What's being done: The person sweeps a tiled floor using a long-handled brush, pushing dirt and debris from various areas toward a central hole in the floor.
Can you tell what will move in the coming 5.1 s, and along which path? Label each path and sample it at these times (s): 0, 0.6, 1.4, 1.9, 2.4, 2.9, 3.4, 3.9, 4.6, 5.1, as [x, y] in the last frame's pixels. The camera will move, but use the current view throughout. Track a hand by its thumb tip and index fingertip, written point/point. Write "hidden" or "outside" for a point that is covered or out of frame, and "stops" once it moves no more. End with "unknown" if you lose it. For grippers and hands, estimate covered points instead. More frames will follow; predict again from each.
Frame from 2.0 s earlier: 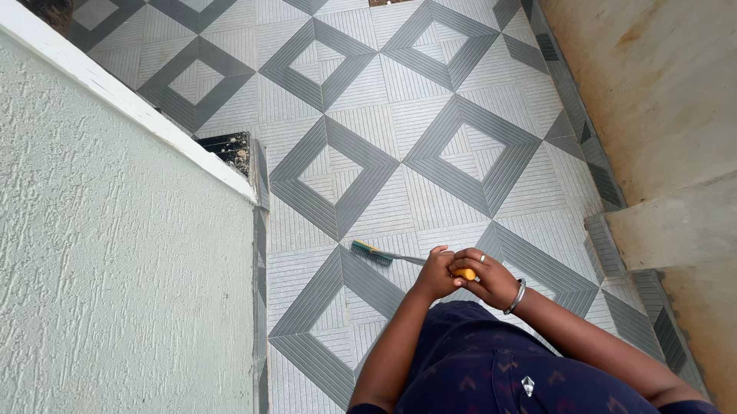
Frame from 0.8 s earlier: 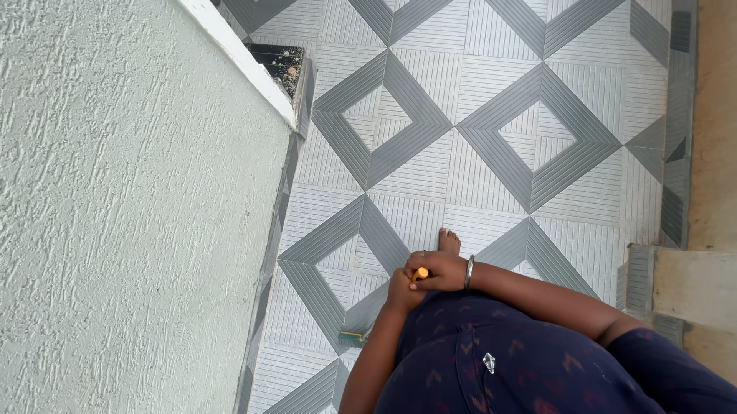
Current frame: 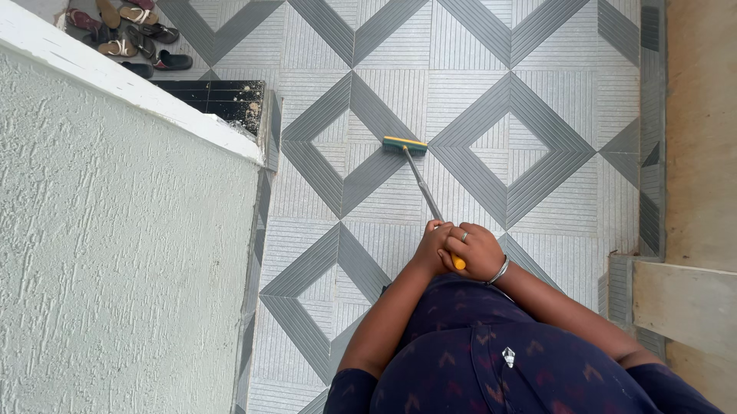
long-handled green and yellow brush: [423, 186] [372, 300] [422, 230] [381, 279] [450, 162] [480, 222] [471, 198] [417, 158] [399, 51] [417, 26]
left hand: [467, 251]/[464, 244] [459, 263]/[450, 263] [485, 240]/[481, 239] [478, 246]/[469, 248] [473, 229]/[474, 214] [519, 294]/[520, 284] [494, 270]/[498, 260] [455, 226]/[462, 214] [424, 135]/[436, 110] [445, 107]/[452, 73]
right hand: [438, 251]/[450, 246] [446, 259]/[456, 256] [472, 238]/[486, 236] [466, 245]/[473, 243] [455, 238]/[464, 230] [504, 291]/[520, 286] [491, 274]/[493, 269] [449, 217]/[456, 211] [416, 120]/[423, 109] [436, 96]/[434, 88]

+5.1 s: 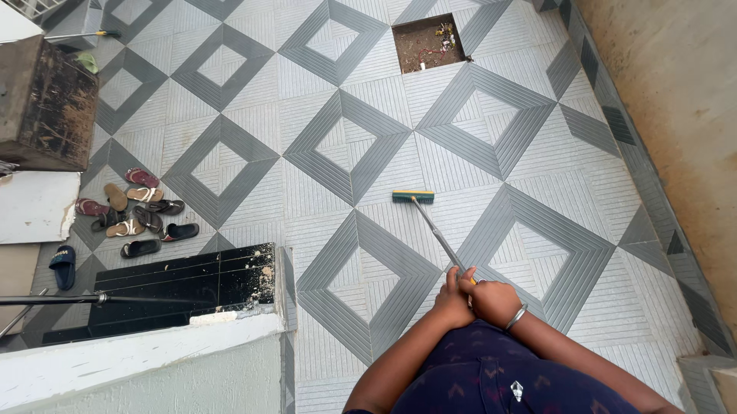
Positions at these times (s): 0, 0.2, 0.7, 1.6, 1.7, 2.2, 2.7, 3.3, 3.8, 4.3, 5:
long-handled green and yellow brush: [435, 230] [451, 189] [478, 156] [467, 101] [449, 102] [414, 120] [458, 51] [511, 24] [501, 11] [526, 18] [494, 2]
left hand: [488, 314]/[483, 272] [497, 270]/[479, 234] [509, 230]/[488, 200] [490, 143]/[489, 136] [486, 136]/[482, 132] [471, 124]/[480, 106] [489, 91]/[490, 88] [542, 56]/[541, 55] [522, 52]/[517, 51] [557, 54]/[552, 50] [531, 49]/[529, 40]
right hand: [473, 299]/[469, 290] [489, 243]/[479, 230] [496, 207]/[495, 199] [478, 136]/[483, 137] [475, 125]/[478, 127] [461, 112]/[459, 115] [479, 86]/[482, 80] [543, 29]/[554, 27] [519, 37]/[522, 35] [556, 7]/[560, 10] [534, 20]/[538, 19]

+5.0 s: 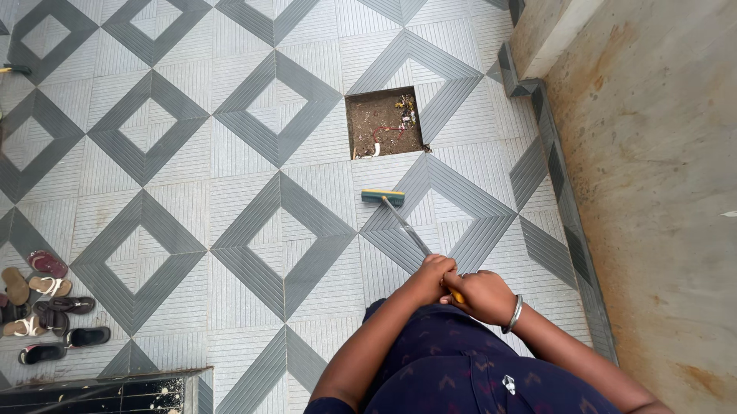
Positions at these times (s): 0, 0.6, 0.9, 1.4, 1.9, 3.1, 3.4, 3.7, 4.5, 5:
long-handled green and yellow brush: [408, 228] [381, 191] [375, 151] [364, 131] [288, 179] [368, 36] [332, 50] [310, 88] outside outside
left hand: [451, 288]/[450, 275] [428, 234]/[427, 230] [410, 210]/[410, 205] [392, 175]/[392, 173] [357, 176]/[356, 175] [412, 71]/[407, 71] [388, 81]/[385, 76] [367, 94]/[362, 92] [320, 22]/[316, 17] [305, 17]/[306, 18]
right hand: [443, 301]/[452, 287] [414, 246]/[417, 239] [384, 213]/[398, 205] [361, 180]/[375, 174] [346, 178]/[345, 173] [400, 61]/[400, 56] [386, 76]/[380, 71] [362, 74]/[358, 76] outside/[302, 4] [281, 3]/[287, 3]

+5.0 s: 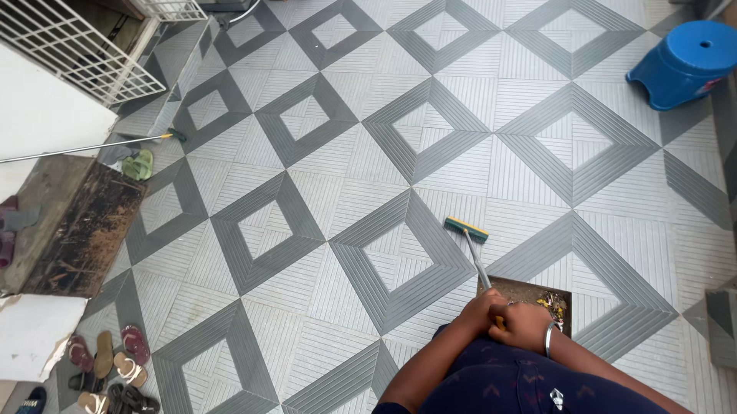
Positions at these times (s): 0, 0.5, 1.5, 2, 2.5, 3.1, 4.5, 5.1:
long-handled green and yellow brush: [477, 260] [460, 219] [445, 108] [432, 83] [436, 82] [441, 48] outside outside
left hand: [505, 319]/[504, 316] [482, 251]/[478, 247] [467, 154]/[471, 148] [452, 112]/[460, 107] [440, 132]/[447, 118] [450, 74]/[450, 71] outside/[499, 12] outside
right hand: [492, 330]/[496, 322] [464, 258]/[468, 250] [452, 148]/[455, 147] [431, 89]/[441, 92] [426, 113]/[427, 111] [439, 52]/[447, 58] [491, 20]/[492, 25] outside/[482, 4]

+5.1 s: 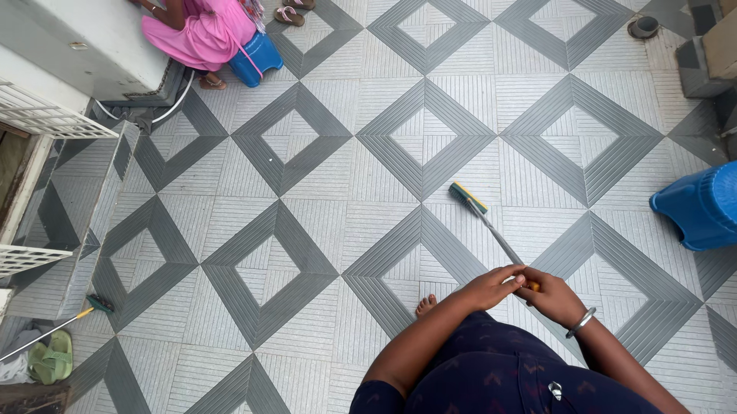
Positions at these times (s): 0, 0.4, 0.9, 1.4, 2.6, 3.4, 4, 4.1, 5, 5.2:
long-handled green and yellow brush: [495, 231] [467, 241] [492, 171] [503, 151] [478, 60] [482, 22] [496, 9] outside outside outside
left hand: [524, 277]/[525, 265] [504, 267]/[518, 276] [493, 219]/[494, 196] [524, 186]/[523, 172] [500, 114]/[502, 86] [510, 77]/[511, 42] [517, 45]/[516, 32] [523, 35]/[520, 19] [559, 19]/[549, 9] [566, 2]/outside
right hand: [514, 284]/[517, 274] [495, 278]/[500, 281] [490, 213]/[510, 220] [513, 172]/[516, 179] [492, 92]/[507, 98] [489, 49]/[498, 54] [504, 26]/[509, 25] [506, 22]/[512, 18] outside outside

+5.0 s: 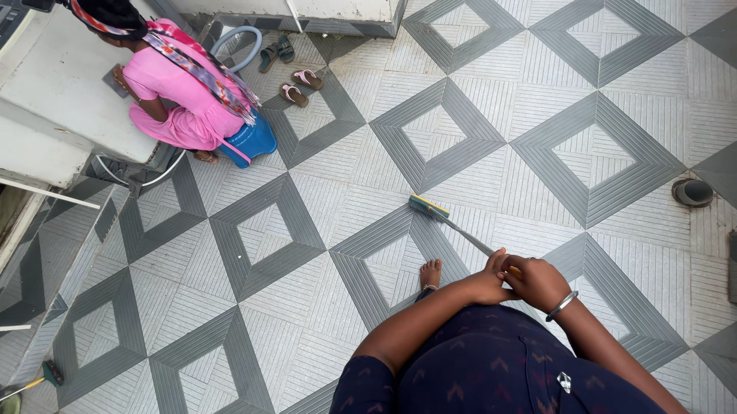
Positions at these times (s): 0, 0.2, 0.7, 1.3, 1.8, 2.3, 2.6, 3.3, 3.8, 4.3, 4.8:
long-handled green and yellow brush: [464, 233] [473, 240] [442, 188] [448, 174] [463, 154] [506, 112] [516, 103] [526, 92] [538, 90] [505, 76] [482, 55]
left hand: [522, 297]/[519, 266] [528, 292]/[528, 262] [510, 235]/[502, 214] [499, 212]/[507, 194] [515, 181]/[524, 169] [526, 157]/[530, 140] [545, 166]/[543, 149] [552, 148]/[558, 132] [561, 148]/[570, 124] [549, 126]/[555, 100] [521, 90]/[532, 64]
right hand: [500, 273]/[504, 271] [512, 257]/[512, 255] [490, 215]/[495, 212] [491, 178]/[496, 176] [508, 162]/[508, 156] [523, 138]/[523, 131] [540, 135]/[544, 129] [555, 133]/[559, 119] [570, 120]/[569, 112] [539, 100]/[539, 95] [511, 79]/[512, 75]

